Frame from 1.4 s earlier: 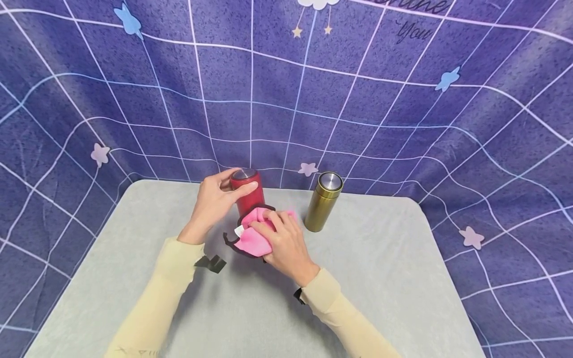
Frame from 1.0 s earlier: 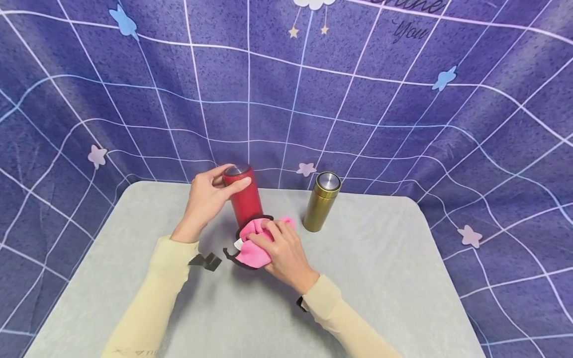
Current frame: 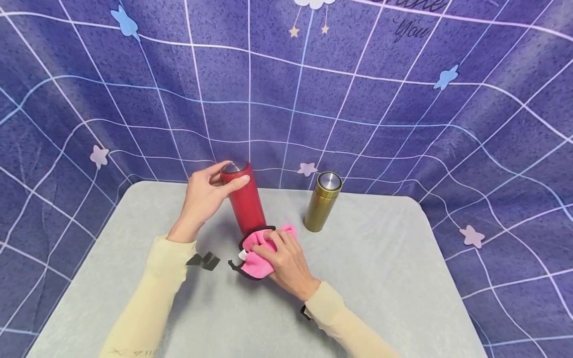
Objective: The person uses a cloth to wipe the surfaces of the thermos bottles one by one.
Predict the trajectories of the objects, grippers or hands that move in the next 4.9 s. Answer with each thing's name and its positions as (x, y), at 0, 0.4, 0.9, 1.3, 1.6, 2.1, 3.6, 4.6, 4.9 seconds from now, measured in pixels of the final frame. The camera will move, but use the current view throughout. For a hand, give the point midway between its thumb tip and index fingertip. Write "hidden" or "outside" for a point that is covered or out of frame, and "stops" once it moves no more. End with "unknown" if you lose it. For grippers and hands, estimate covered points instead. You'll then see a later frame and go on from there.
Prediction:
red thermos bottle: (246, 204) (246, 205) (250, 211) (251, 203) (252, 201) (252, 201) (250, 232) (254, 235) (254, 234)
pink and gray cloth: (261, 253) (258, 249) (255, 237) (254, 230) (255, 229) (259, 228) (274, 201) (277, 218) (278, 226)
left hand: (234, 169) (235, 171) (242, 179) (246, 186) (249, 188) (247, 188) (242, 205) stops
right hand: (248, 253) (244, 247) (243, 234) (245, 226) (244, 225) (250, 226) (259, 186) (250, 202) (250, 212)

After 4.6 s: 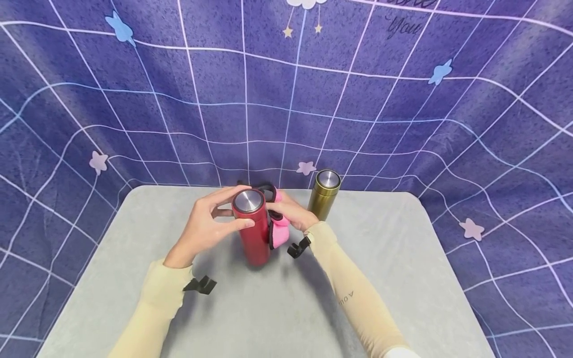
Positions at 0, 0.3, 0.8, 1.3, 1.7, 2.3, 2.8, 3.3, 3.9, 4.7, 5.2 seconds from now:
red thermos bottle: (254, 235) (254, 234) (255, 233) (253, 232) (251, 234) (247, 236) (245, 234) (241, 233) (243, 235) (246, 210) (246, 210)
pink and gray cloth: (277, 218) (278, 225) (279, 236) (278, 233) (276, 227) (276, 224) (275, 226) (273, 234) (269, 238) (250, 237) (246, 235)
left hand: (245, 206) (243, 205) (244, 205) (243, 202) (243, 205) (241, 206) (236, 202) (232, 197) (233, 195) (238, 197) (239, 196)
right hand: (249, 202) (249, 212) (252, 224) (251, 222) (250, 212) (257, 208) (261, 212) (262, 218) (260, 227) (243, 235) (231, 232)

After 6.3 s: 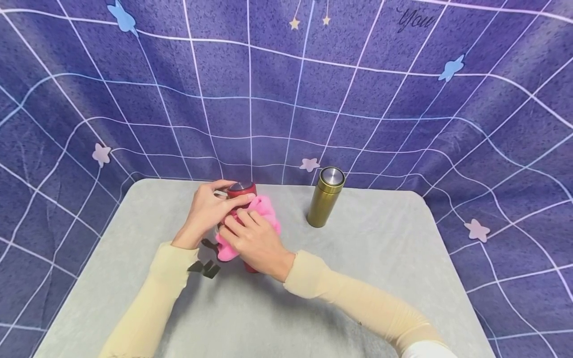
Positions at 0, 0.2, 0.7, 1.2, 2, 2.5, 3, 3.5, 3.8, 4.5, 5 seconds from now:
red thermos bottle: (244, 197) (243, 204) (242, 214) (244, 220) (243, 218) (243, 218) (242, 218) (240, 211) stops
pink and gray cloth: (251, 224) (250, 227) (254, 236) (260, 246) (263, 251) (263, 252) (249, 257) (263, 241) (278, 227) (287, 223) (284, 216)
left hand: (238, 190) (236, 189) (232, 188) (230, 188) (225, 184) (223, 184) (225, 187) (227, 187) (230, 189) (231, 198) (236, 204)
right hand: (221, 228) (221, 234) (224, 247) (232, 257) (236, 263) (233, 263) (232, 259) (252, 240) (269, 225) (279, 216) (278, 210)

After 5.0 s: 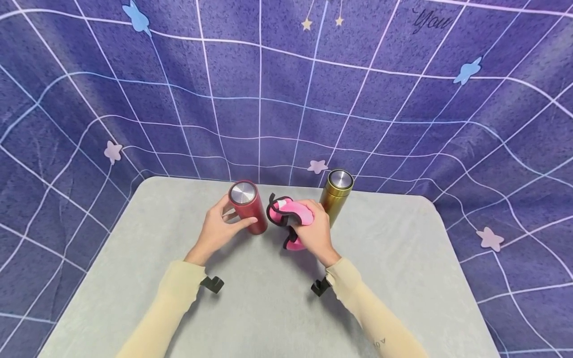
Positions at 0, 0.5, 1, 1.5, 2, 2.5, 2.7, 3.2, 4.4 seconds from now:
red thermos bottle: (251, 210) (250, 210) (250, 211) (251, 212) (251, 213) (250, 213) (251, 216) (254, 227) hidden
pink and gray cloth: (291, 218) (285, 187) (255, 180) (250, 186) (254, 190) (256, 194) (255, 196) (249, 202) (238, 200)
right hand: (285, 211) (280, 180) (249, 172) (241, 180) (247, 185) (253, 192) (253, 196) (247, 201) (228, 201)

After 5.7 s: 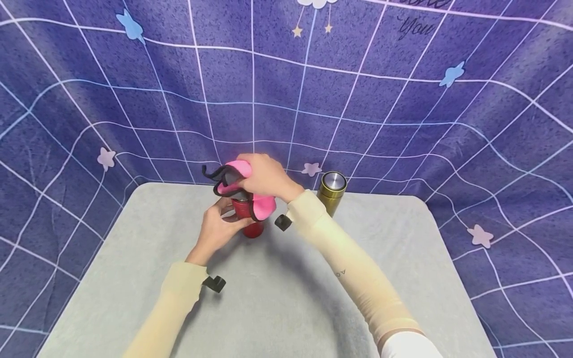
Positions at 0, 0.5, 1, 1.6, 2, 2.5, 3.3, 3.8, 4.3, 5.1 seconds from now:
red thermos bottle: (248, 215) (247, 214) (246, 212) (241, 215) (233, 218) (213, 221) (205, 222) (207, 221) stops
pink and gray cloth: (243, 185) (255, 185) (274, 206) (288, 231) (289, 232) (288, 231) (265, 238) (265, 235) (273, 237) (267, 246)
left hand: (241, 210) (241, 210) (241, 210) (234, 216) (224, 220) (198, 219) (186, 218) (190, 218) stops
right hand: (228, 179) (243, 172) (264, 189) (279, 215) (281, 217) (282, 216) (259, 231) (260, 224) (265, 217) (264, 226)

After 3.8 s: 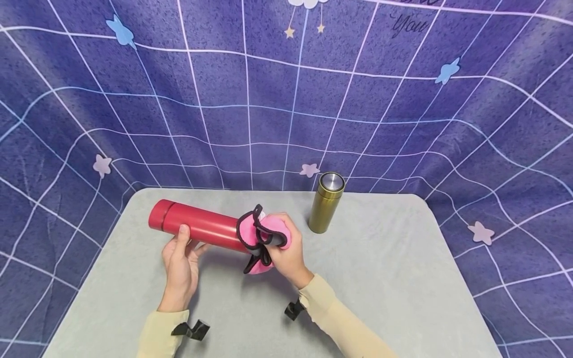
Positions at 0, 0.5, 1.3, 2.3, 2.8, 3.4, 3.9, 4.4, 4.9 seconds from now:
red thermos bottle: (204, 226) (206, 226) (207, 225) (210, 230) (209, 228) (216, 227) (222, 222) (235, 209) (247, 200)
pink and gray cloth: (263, 239) (271, 240) (266, 249) (266, 253) (271, 250) (286, 251) (315, 262) (352, 256) (374, 244)
left hand: (187, 223) (187, 223) (189, 224) (193, 232) (195, 231) (200, 229) (210, 221) (228, 205) (244, 197)
right hand: (257, 227) (263, 220) (262, 229) (267, 232) (270, 231) (284, 234) (312, 244) (349, 241) (371, 230)

